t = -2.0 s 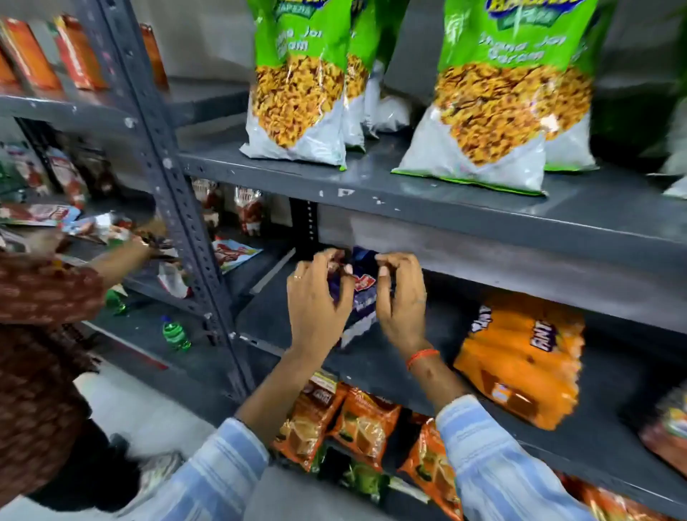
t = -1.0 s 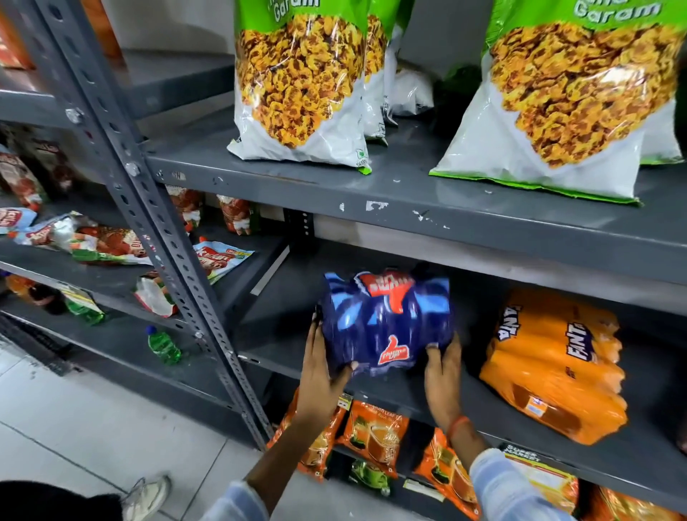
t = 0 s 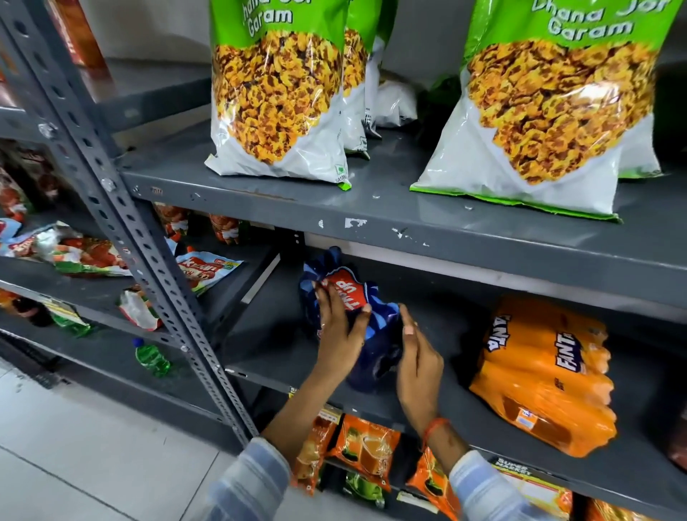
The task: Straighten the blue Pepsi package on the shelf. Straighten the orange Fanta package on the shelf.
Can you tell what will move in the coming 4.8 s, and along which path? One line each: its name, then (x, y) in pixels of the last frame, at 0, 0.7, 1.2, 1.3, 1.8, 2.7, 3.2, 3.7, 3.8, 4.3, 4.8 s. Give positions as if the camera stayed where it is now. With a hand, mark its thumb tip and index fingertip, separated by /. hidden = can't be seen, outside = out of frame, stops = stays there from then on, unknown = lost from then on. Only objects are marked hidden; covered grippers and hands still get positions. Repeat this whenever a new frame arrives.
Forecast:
blue Thums Up bottle pack: (356, 319) (347, 316) (335, 317) (327, 319) (320, 326) (272, 323) stops
orange Fanta bottle pack: (546, 373) (546, 373) (546, 373) (546, 373) (546, 373) (546, 373) (559, 365) (578, 358) (579, 359) (562, 383) (562, 381)
left hand: (365, 307)/(333, 278) (326, 325)/(318, 290) (281, 317)/(297, 289) (262, 317)/(283, 286) (269, 324)/(273, 296) (500, 368)/(461, 327) (547, 371)/(499, 355) (567, 377)/(544, 341) (564, 377)/(541, 342) (545, 375)/(514, 335) (573, 363)/(544, 335)
right hand: (408, 329)/(402, 308) (374, 325)/(345, 317) (382, 306)/(388, 283) (373, 327)/(378, 302) (361, 343)/(366, 316) (556, 368)/(566, 336) (611, 408)/(625, 387) (601, 395)/(613, 379) (640, 375)/(659, 363) (647, 374)/(645, 351) (608, 426)/(606, 385)

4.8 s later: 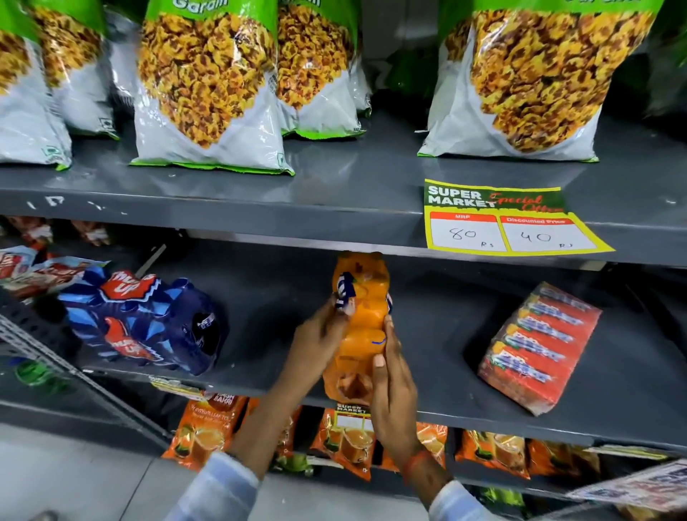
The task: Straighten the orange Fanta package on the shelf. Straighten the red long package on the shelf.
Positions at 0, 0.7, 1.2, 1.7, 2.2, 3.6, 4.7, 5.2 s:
orange Fanta bottle pack: (359, 325) (350, 324) (342, 332) (346, 340) (344, 341) (356, 342) stops
long red juice carton pack: (540, 347) (540, 347) (540, 347) (540, 347) (540, 347) (584, 357) (607, 364) (580, 356)
left hand: (355, 308)/(348, 288) (345, 341)/(315, 300) (292, 328)/(279, 300) (293, 331)/(282, 303) (361, 352)/(314, 312) (563, 396)/(564, 361) (683, 409)/(598, 341) (574, 400)/(581, 350)
right hand: (378, 356)/(385, 322) (390, 285)/(397, 271) (397, 329)/(402, 304) (403, 343)/(410, 318) (415, 345)/(415, 323) (644, 356)/(661, 350) outside/(669, 413) (655, 343)/(645, 325)

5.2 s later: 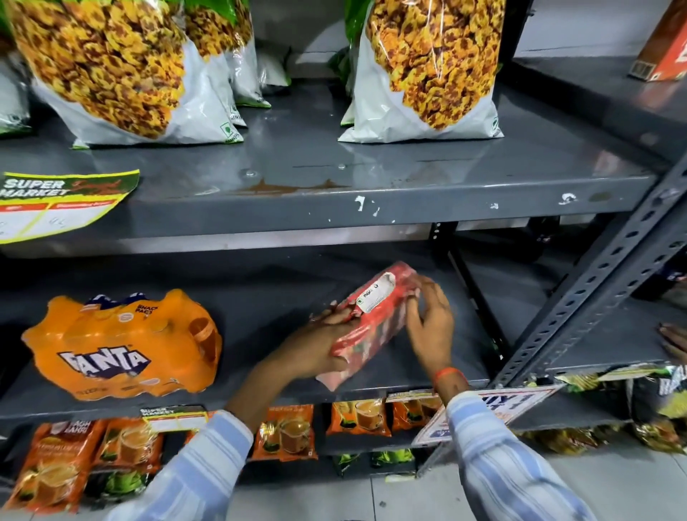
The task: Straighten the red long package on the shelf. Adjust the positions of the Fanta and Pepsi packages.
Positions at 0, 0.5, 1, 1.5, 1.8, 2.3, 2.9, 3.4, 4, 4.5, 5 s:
orange Fanta bottle pack: (123, 345) (123, 345) (123, 345) (123, 345) (123, 345) (123, 345) (123, 345) (121, 344) (136, 346) (149, 346) (149, 346)
long red juice carton pack: (368, 320) (366, 322) (396, 341) (412, 343) (405, 344) (355, 348) (381, 345) stops
left hand: (346, 361)/(359, 314) (329, 339)/(342, 309) (366, 359)/(376, 326) (390, 358)/(353, 305) (364, 360)/(336, 329) (304, 367)/(281, 338) (252, 364)/(208, 330) (90, 364)/(46, 337) (86, 368)/(27, 339) outside outside
right hand: (411, 298)/(409, 284) (401, 307)/(406, 285) (439, 327)/(442, 309) (462, 330)/(483, 302) (464, 333)/(481, 316) (421, 344)/(431, 320) (298, 342)/(322, 305) (140, 343)/(186, 306) (141, 338)/(188, 307) outside outside

